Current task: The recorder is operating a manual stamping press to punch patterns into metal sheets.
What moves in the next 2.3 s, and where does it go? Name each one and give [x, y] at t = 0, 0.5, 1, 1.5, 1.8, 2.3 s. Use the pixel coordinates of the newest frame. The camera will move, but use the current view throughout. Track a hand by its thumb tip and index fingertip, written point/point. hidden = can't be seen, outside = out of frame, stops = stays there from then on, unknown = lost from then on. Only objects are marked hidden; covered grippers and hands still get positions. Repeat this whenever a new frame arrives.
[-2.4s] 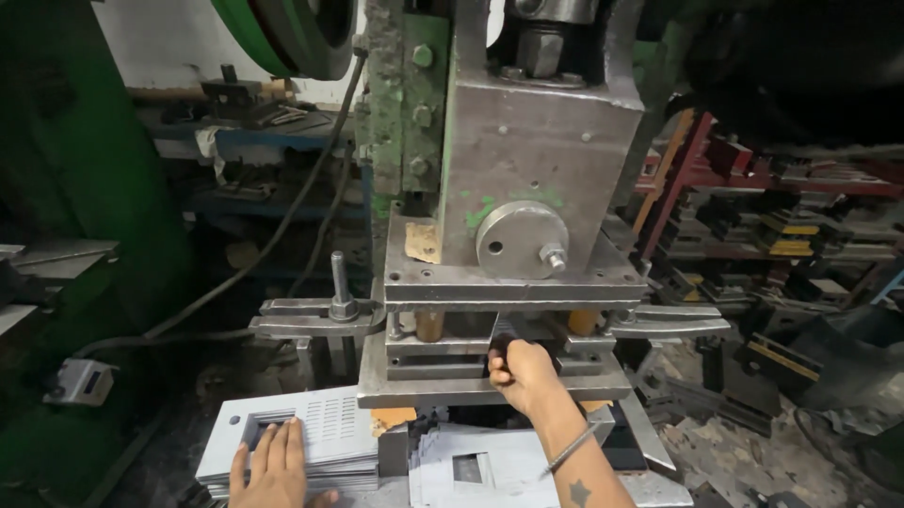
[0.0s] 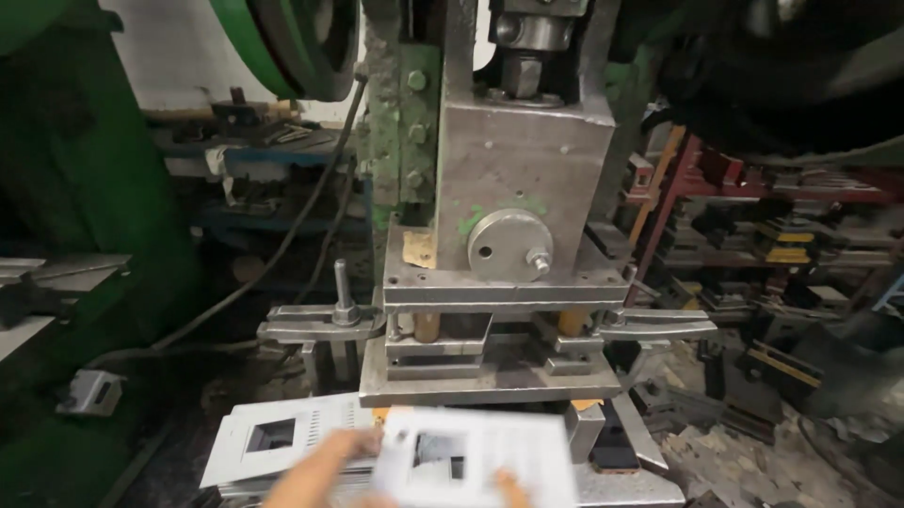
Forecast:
white metal sheet with window and slots: [473, 457] [482, 390] [493, 347] [498, 344] [500, 346] [497, 375]
right hand: [528, 430]/[519, 425] [505, 370]/[495, 371] [513, 354]/[504, 352] [505, 357]/[496, 354] [507, 360]/[495, 353] [525, 387]/[517, 394]

